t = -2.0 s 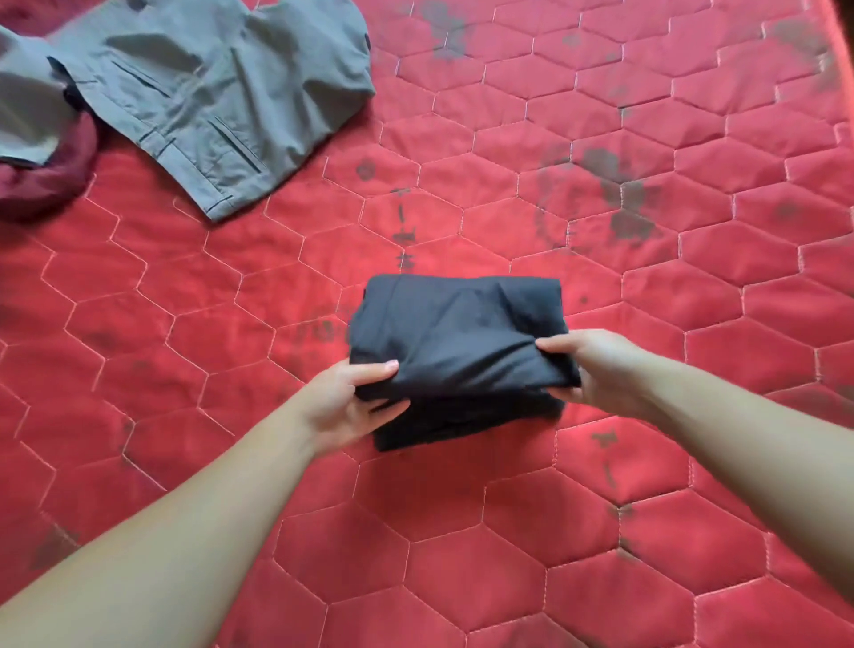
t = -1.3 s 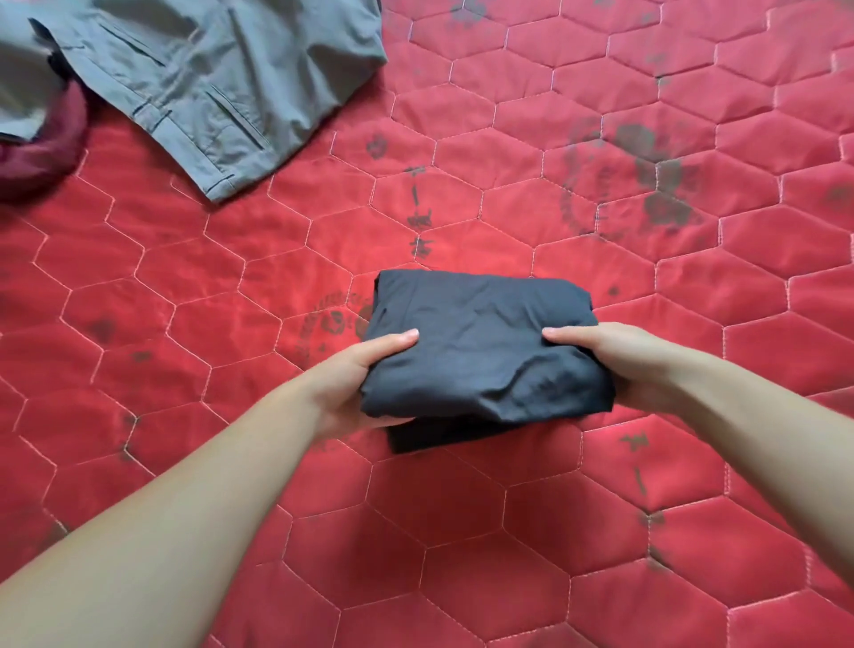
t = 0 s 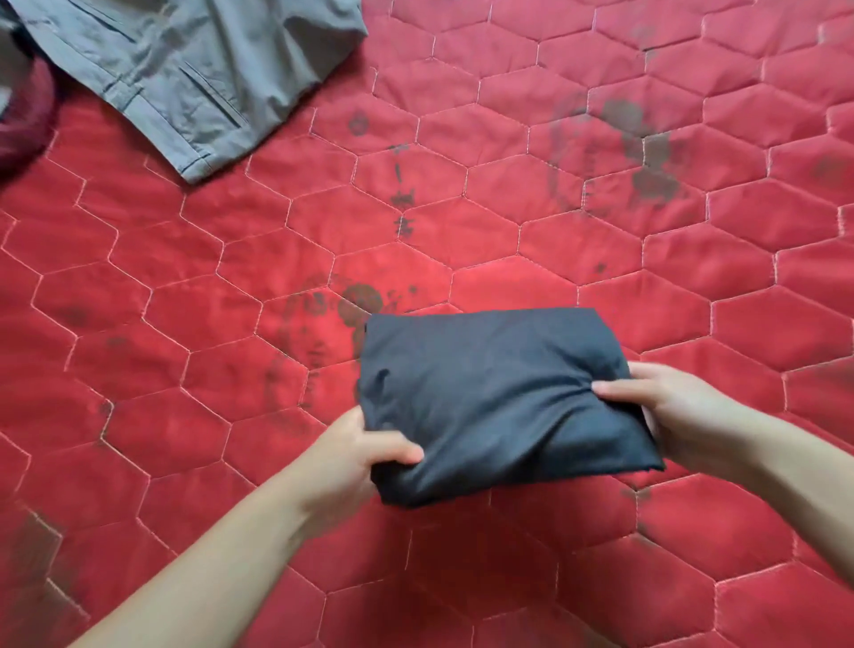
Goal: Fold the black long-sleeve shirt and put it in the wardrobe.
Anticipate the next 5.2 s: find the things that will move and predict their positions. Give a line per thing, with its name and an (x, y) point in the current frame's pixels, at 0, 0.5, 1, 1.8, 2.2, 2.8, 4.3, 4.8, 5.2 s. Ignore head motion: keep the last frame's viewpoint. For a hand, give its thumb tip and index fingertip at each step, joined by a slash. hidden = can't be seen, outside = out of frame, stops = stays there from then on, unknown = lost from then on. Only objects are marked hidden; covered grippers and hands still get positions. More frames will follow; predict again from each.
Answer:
black long-sleeve shirt: (500, 401) (487, 402) (473, 368) (473, 357) (478, 373) (499, 438) hidden hidden hidden
left hand: (420, 462)/(436, 415) (453, 458)/(432, 453) (410, 403)/(398, 376) (432, 346)/(371, 313) (417, 320)/(406, 360) (397, 360)/(398, 424) unknown
right hand: (586, 398)/(561, 385) (545, 412)/(563, 425) (542, 398)/(546, 369) (506, 347)/(532, 301) (525, 321)/(566, 332) (579, 366)/(575, 409) unknown

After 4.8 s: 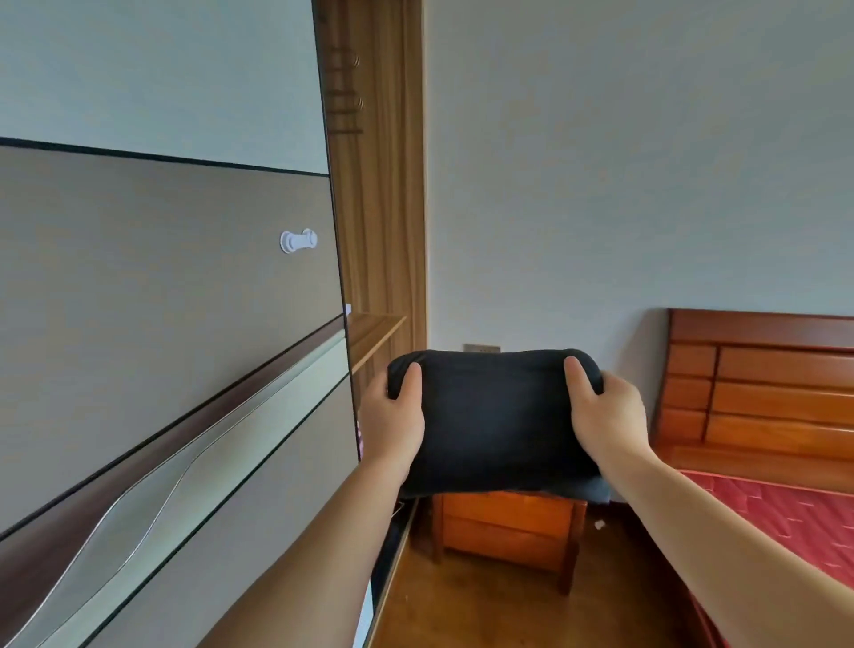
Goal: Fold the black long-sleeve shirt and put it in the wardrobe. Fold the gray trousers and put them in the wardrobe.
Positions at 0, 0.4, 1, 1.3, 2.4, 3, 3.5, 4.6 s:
black long-sleeve shirt: (498, 422) (482, 341) (432, 303) (409, 305) (292, 337) (312, 310) (312, 310) hidden
left hand: (411, 363)/(407, 361) (424, 305)/(428, 310) (392, 289)/(389, 295) (373, 295)/(370, 299) (259, 334)/(261, 341) (310, 303)/(299, 296) (382, 282)/(372, 272) (838, 469)/(845, 451)
right hand: (573, 356)/(567, 387) (527, 305)/(527, 334) (454, 274)/(459, 292) (423, 280)/(426, 295) (296, 318)/(300, 326) (336, 292)/(330, 283) (416, 277)/(416, 267) outside

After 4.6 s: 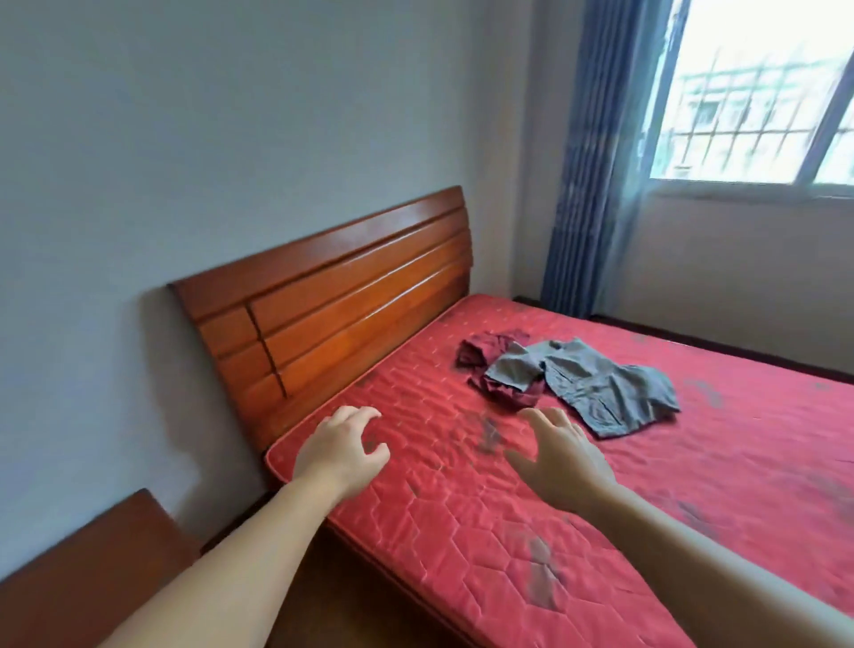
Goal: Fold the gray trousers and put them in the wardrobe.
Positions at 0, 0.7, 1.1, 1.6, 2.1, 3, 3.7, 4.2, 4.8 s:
gray trousers: (594, 383) (594, 383) (594, 383) (594, 383) (594, 383) (603, 411) (672, 429) (798, 428) outside
left hand: (388, 438)/(382, 408) (509, 349)/(506, 329) (562, 314)/(559, 298) (567, 366)/(566, 356) (574, 429)/(575, 415) (591, 447)/(592, 443) (718, 444)/(719, 452) (785, 323)/(784, 321) (802, 447)/(798, 448)
right hand: (502, 445)/(518, 412) (589, 353)/(603, 326) (626, 319)/(637, 300) (621, 376)/(631, 364) (599, 443)/(611, 437) (620, 466)/(617, 470) (712, 467)/(721, 455) outside outside

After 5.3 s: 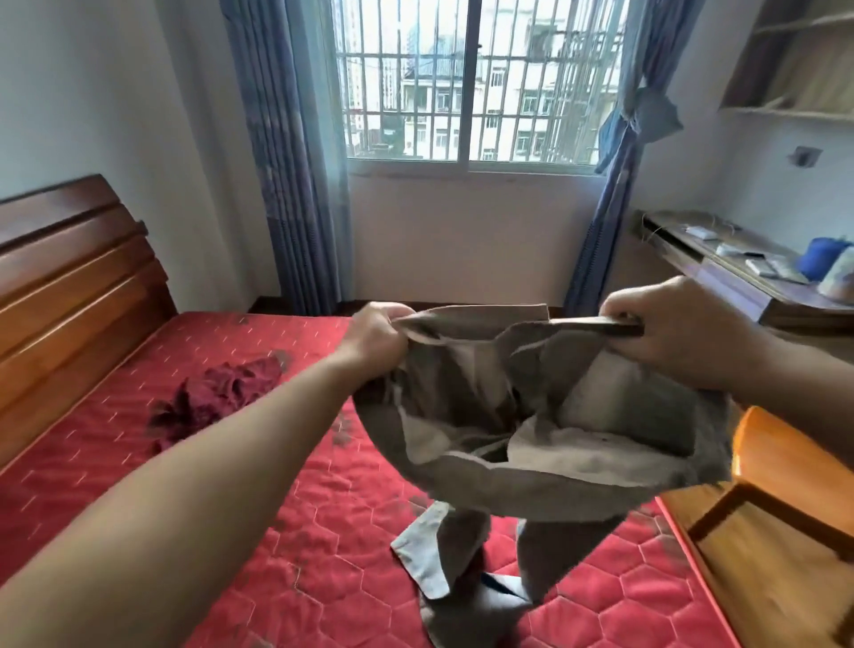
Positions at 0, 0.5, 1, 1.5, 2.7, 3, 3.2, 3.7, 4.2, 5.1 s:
gray trousers: (534, 461) (476, 476) (437, 521) (424, 322) (408, 531) (397, 570) (392, 597) (396, 588) (402, 584) (426, 524)
left hand: (420, 334)/(426, 338) (288, 387)/(318, 408) (305, 471)/(325, 481) (343, 219)/(356, 198) (309, 640)/(328, 619) outside outside outside/(403, 614) (437, 542)/(443, 520) (434, 498)/(439, 484)
right hand: (600, 334)/(612, 340) (658, 383)/(631, 399) (559, 489)/(551, 498) (498, 234)/(485, 222) outside/(483, 616) outside outside (422, 644)/(432, 622) (435, 586)/(446, 562) (454, 428)/(449, 433)

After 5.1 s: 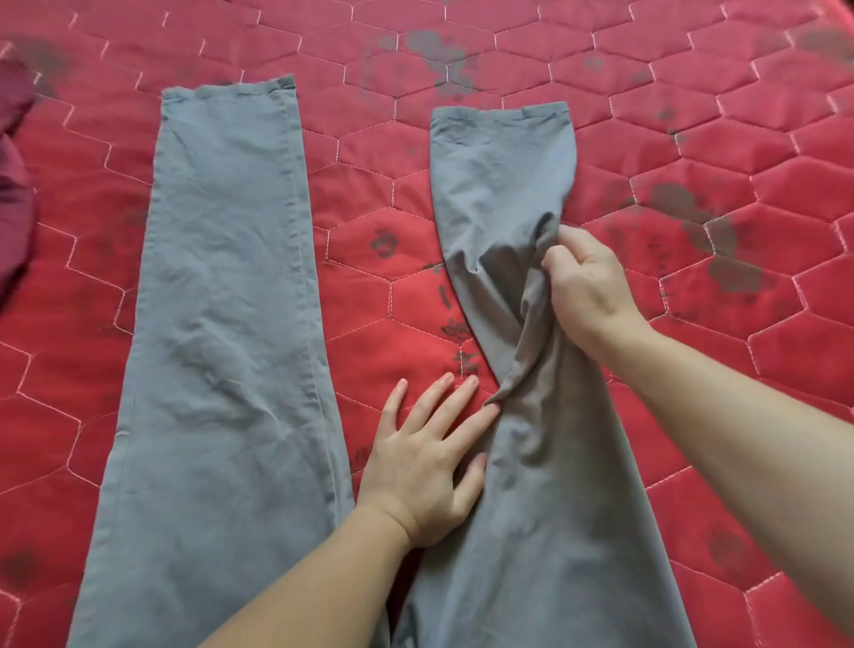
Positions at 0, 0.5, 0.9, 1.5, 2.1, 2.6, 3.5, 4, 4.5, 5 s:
gray trousers: (467, 561) (460, 557) (476, 545) (494, 529) (463, 552) (496, 410) (492, 413) (493, 422) (425, 562) outside
left hand: (480, 456)/(492, 407) (477, 463)/(490, 413) (476, 460)/(489, 405) (477, 463)/(490, 408) (487, 411)/(486, 370) (463, 327)/(456, 298) (460, 329)/(460, 297) (460, 329)/(457, 295) (431, 340)/(445, 328) (460, 482)/(445, 511)
right hand: (548, 249)/(527, 263) (448, 287)/(462, 312) (586, 228)/(620, 193) (636, 179)/(640, 180) (566, 248)/(562, 265) (564, 175)/(565, 165) (531, 191)/(543, 160) (596, 95)/(595, 92) (607, 463)/(594, 444) (683, 513)/(656, 513)

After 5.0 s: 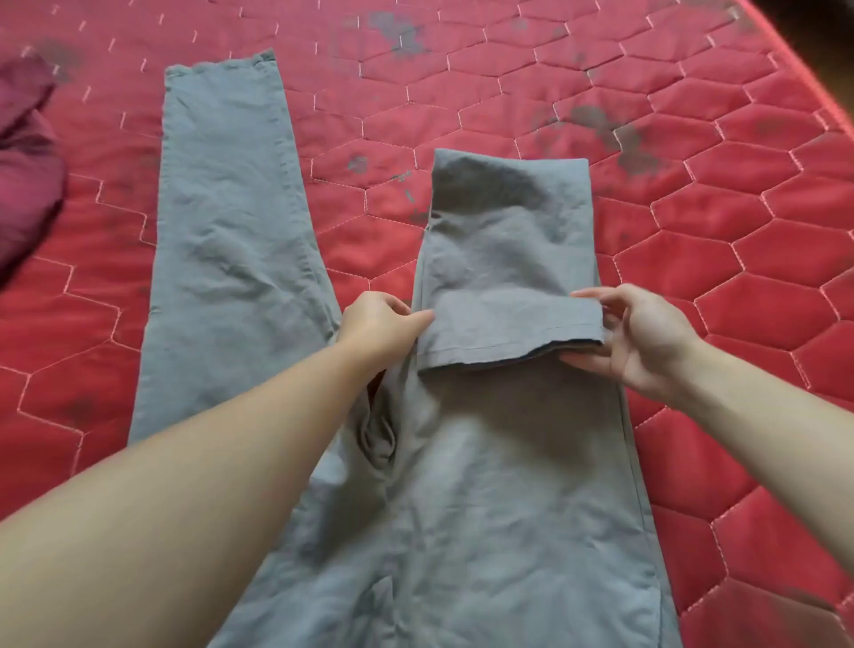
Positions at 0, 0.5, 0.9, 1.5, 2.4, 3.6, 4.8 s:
gray trousers: (400, 441) (417, 469) (429, 488) (415, 448) (391, 407) (298, 352) (347, 417)
left hand: (428, 308)/(417, 328) (435, 328)/(422, 344) (470, 369)/(440, 339) (455, 377)/(479, 349) (437, 207)/(433, 191) (233, 297)/(223, 260) (163, 318)/(181, 302)
right hand: (591, 297)/(570, 296) (596, 403)/(599, 372) (564, 402)/(542, 402) (518, 185)/(506, 210) (551, 325)/(567, 346) (283, 183)/(291, 167) (264, 256)/(273, 266)

